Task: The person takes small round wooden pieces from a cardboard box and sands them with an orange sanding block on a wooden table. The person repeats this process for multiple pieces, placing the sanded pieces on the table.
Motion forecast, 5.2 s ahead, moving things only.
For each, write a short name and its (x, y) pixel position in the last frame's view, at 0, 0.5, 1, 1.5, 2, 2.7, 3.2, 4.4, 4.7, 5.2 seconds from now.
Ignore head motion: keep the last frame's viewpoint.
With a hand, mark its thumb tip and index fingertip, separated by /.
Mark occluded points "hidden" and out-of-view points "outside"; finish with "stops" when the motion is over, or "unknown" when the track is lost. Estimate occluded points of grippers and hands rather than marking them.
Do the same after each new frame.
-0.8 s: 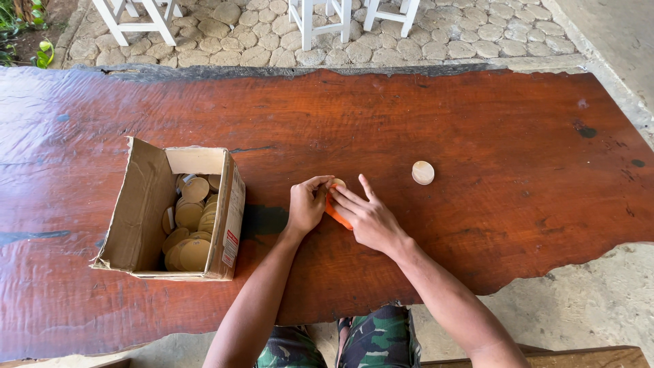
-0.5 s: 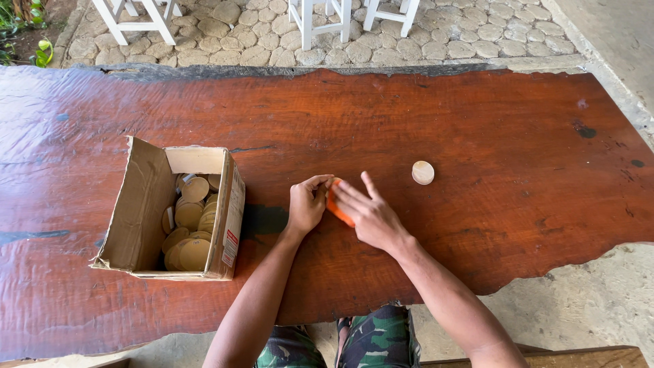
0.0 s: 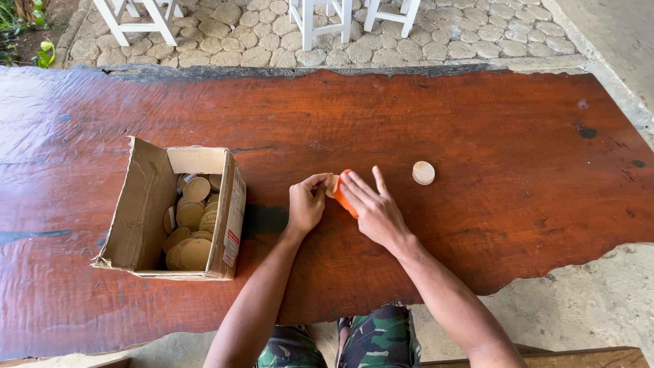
orange sanding block: (346, 193) (342, 206) (349, 191) (340, 206) (345, 192) (348, 190) (338, 204) (342, 195) (346, 191) (341, 204)
right hand: (364, 205)/(341, 187) (359, 213)/(333, 197) (366, 205)/(344, 183) (358, 212)/(333, 201) (364, 204)/(339, 184) (364, 204)/(342, 182) (355, 210)/(333, 194) (359, 206)/(337, 186) (362, 204)/(341, 182) (359, 210)/(332, 192)

